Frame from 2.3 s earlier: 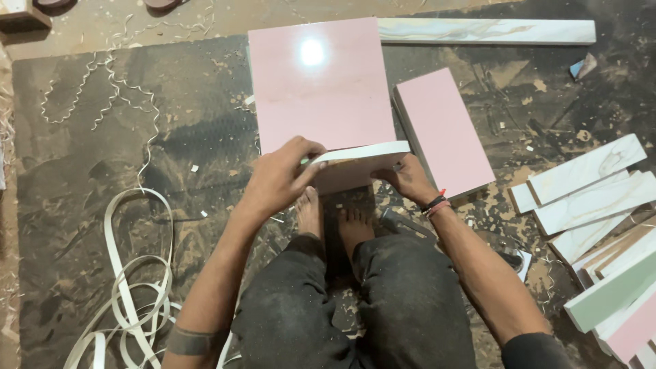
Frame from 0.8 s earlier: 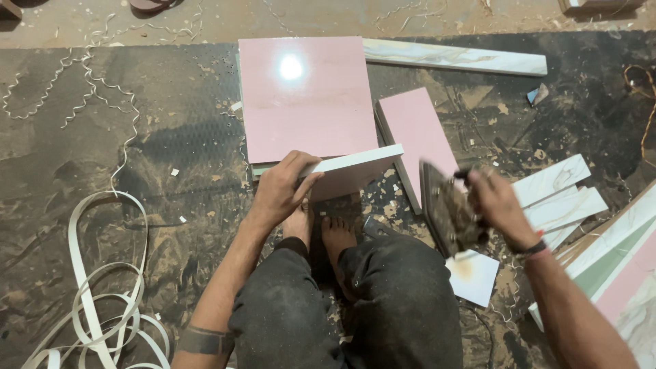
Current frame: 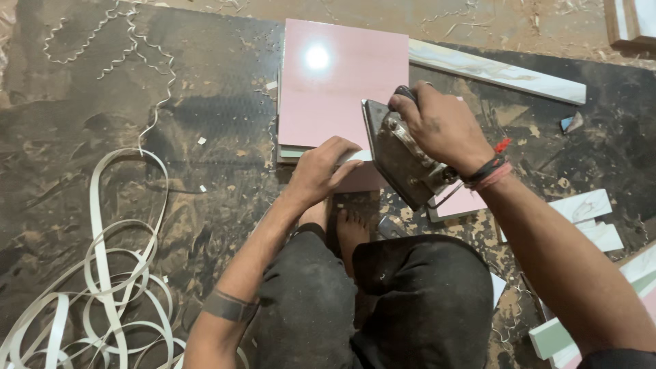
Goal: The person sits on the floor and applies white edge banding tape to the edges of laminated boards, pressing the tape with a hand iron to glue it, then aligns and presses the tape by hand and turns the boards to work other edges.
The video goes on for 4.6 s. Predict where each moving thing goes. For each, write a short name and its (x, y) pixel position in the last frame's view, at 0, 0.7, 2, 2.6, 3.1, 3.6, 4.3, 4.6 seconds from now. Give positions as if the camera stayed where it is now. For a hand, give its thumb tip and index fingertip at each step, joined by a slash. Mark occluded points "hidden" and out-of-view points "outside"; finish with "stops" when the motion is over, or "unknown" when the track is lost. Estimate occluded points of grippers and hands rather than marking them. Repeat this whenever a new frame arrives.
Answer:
narrow pink laminated board: (361, 176) (350, 181) (352, 182) (353, 179) (362, 176) (390, 169) (389, 170) (380, 171)
hand iron: (405, 154) (381, 157) (389, 156) (388, 153) (409, 152) (497, 167) (476, 264) (476, 264)
white edge banding tape: (106, 272) (97, 287) hidden (114, 258) (120, 245) (145, 203) (155, 199) (144, 208)
left hand: (359, 163)/(355, 150) (352, 158)/(345, 167) unknown
right hand: (398, 100)/(415, 105) (383, 101)/(400, 101) (385, 101)/(403, 106) (385, 102)/(402, 109) (404, 104)/(419, 107) (494, 133)/(490, 135) (460, 210)/(461, 205) (398, 132)/(393, 132)

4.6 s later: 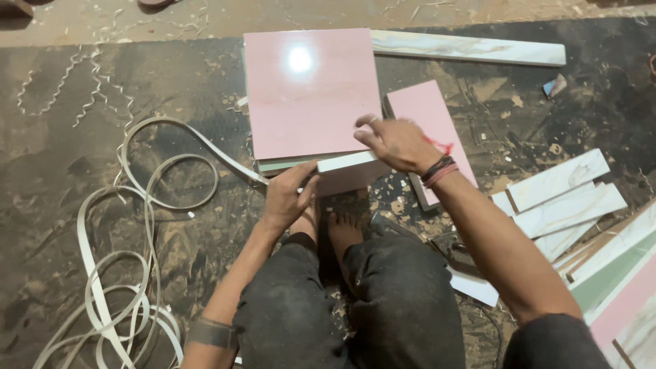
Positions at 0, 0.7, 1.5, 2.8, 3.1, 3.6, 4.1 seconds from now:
narrow pink laminated board: (348, 174) (357, 174) (361, 173) (354, 184) (352, 186) (367, 182) (366, 182)
white edge banding tape: (118, 251) (108, 258) (112, 258) (118, 269) (126, 259) (139, 233) (140, 227)
left hand: (319, 178)/(317, 161) (325, 180)/(326, 165) (326, 177)/(325, 160) (309, 191)/(310, 180) (307, 198)/(306, 187) (355, 191)/(358, 178) (353, 188)/(348, 181)
right hand: (359, 134)/(358, 132) (368, 121)/(368, 121) (388, 130)/(377, 130) (408, 176)/(410, 165) (401, 180)/(404, 166) (402, 181)/(404, 170) (444, 194)/(453, 182)

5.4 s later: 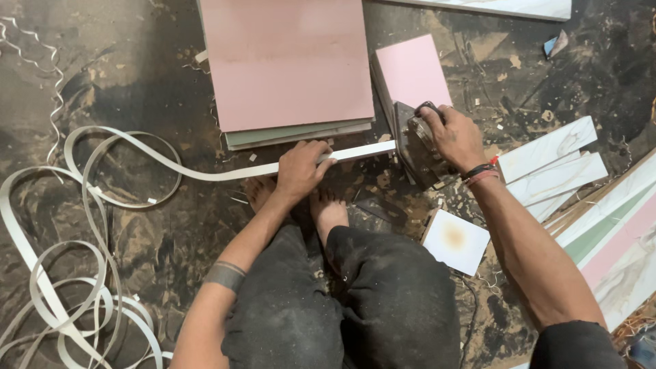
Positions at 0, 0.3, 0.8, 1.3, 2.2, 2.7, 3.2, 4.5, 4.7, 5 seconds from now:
narrow pink laminated board: (343, 157) (343, 158) (365, 154) (323, 162) (372, 151) (340, 158) (327, 161) (359, 157) stops
hand iron: (420, 144) (382, 151) (306, 164) (374, 148) (319, 157) (434, 137) (362, 145) (270, 178) stops
white edge banding tape: (77, 241) (67, 255) (27, 283) (32, 259) (117, 221) (60, 247) (18, 281) outside outside outside
left hand: (335, 161)/(328, 153) (334, 162)/(327, 154) (273, 178)/(270, 166) (268, 176)/(264, 169) (275, 176)/(272, 164) (277, 174)/(274, 164) (279, 174)/(275, 165) (272, 165)/(270, 165) stops
right hand: (425, 110)/(434, 118) (383, 114)/(395, 124) (302, 131)/(317, 131) (378, 115)/(385, 109) (303, 135)/(314, 127) (434, 102)/(442, 95) (368, 116)/(378, 108) (288, 143)/(303, 132) stops

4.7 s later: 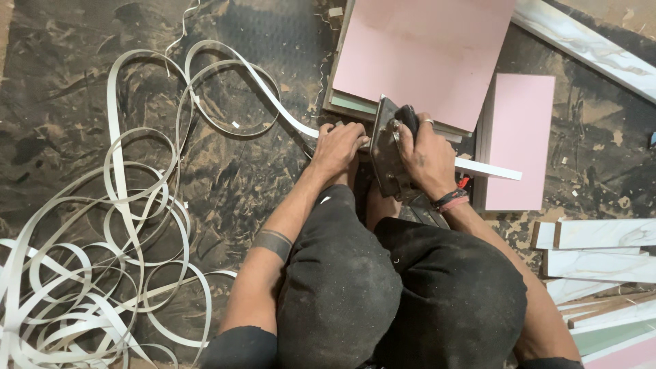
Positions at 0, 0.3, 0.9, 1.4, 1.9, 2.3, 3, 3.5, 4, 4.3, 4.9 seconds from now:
narrow pink laminated board: (460, 165) (460, 166) (458, 166) (455, 164) (458, 161) (445, 158) (432, 155) (462, 161) (454, 160) (467, 161) (441, 157)
hand iron: (395, 149) (392, 149) (395, 150) (399, 149) (408, 144) (520, 168) (475, 155) (416, 147) (571, 197) (517, 263) (522, 255)
white edge banding tape: (138, 190) (136, 192) (141, 195) (140, 191) (195, 129) stops
left hand: (365, 138)/(361, 138) (365, 138)/(361, 138) (369, 136)/(363, 136) (309, 159)/(308, 142) (360, 146)/(368, 131) (359, 148)/(369, 138) (371, 146)/(376, 136) (364, 146)/(372, 137) (362, 145)/(369, 134) (372, 152)/(374, 133) (365, 146)/(366, 137)
right hand: (402, 125)/(416, 120) (403, 124)/(417, 121) (400, 126)/(415, 121) (398, 124)/(412, 121) (402, 126)/(416, 120) (519, 146)/(532, 142) (471, 138)/(480, 130) (401, 135)/(414, 121) (564, 180)/(564, 180) (506, 253)/(513, 240) (506, 144)/(499, 158)

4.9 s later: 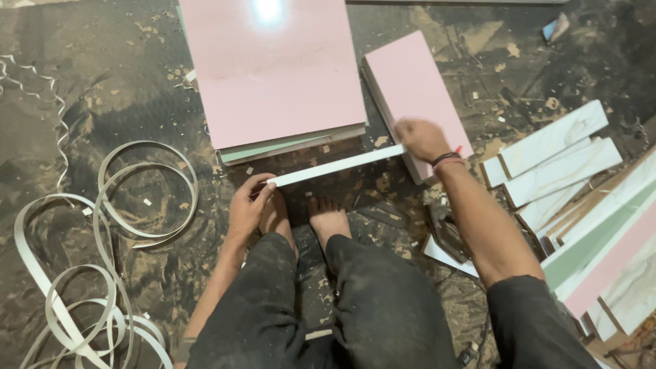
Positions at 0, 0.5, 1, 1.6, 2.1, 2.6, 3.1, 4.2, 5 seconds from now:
narrow pink laminated board: (338, 166) (342, 165) (341, 169) (333, 171) (351, 169) (352, 170) (349, 178) (451, 114) (416, 108)
left hand: (273, 185)/(272, 176) (267, 187)/(269, 179) (334, 175)/(344, 148) (292, 185)/(289, 173) (297, 189)/(290, 174) (294, 192)/(292, 164) (298, 180)/(282, 159) (273, 214)/(274, 204) (220, 217)/(218, 203)
right hand: (400, 118)/(405, 131) (270, 168)/(289, 171) (353, 141)/(361, 149) (325, 153)/(343, 166) (401, 136)/(410, 148) (317, 157)/(325, 157) (404, 144)/(410, 148) (459, 161)/(459, 153) (390, 161)/(399, 143)

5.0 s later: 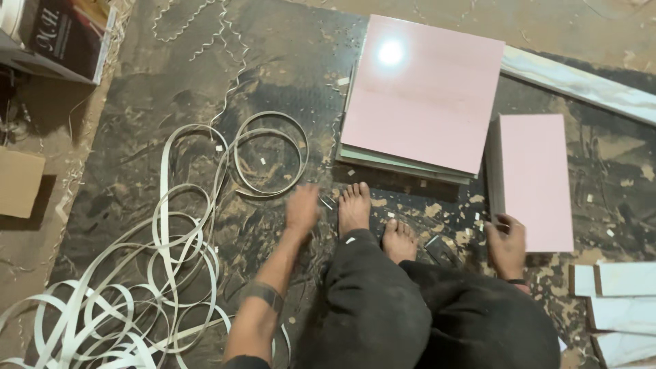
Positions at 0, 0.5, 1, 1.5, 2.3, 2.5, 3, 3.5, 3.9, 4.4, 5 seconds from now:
white edge banding tape: (179, 231) (197, 189) (199, 199) (197, 206) (223, 225) (229, 221) (251, 214) (230, 223) (239, 219) (247, 212) (283, 208)
square pink laminated board: (423, 94) (422, 90) (413, 137) (460, 164) (430, 189) (452, 194) (462, 192) (428, 192) (441, 201) (444, 189) (436, 187)
left hand: (315, 198)/(319, 186) (272, 201)/(259, 193) (314, 228)/(316, 214) (302, 202)/(304, 204) (352, 170)/(362, 153) (396, 179)/(406, 160) (386, 173)/(408, 154) (353, 175)/(363, 154) (350, 183)/(358, 163) (376, 171)/(386, 151) (497, 187)/(502, 183)
right hand: (487, 218)/(502, 206) (433, 196)/(461, 155) (401, 225)/(403, 192) (542, 226)/(542, 205) (521, 200)/(524, 185) (524, 199)/(527, 182) (411, 191)/(420, 165) (506, 190)/(508, 182) (543, 211)/(546, 204) (541, 197)/(544, 191) (572, 230)/(573, 218)

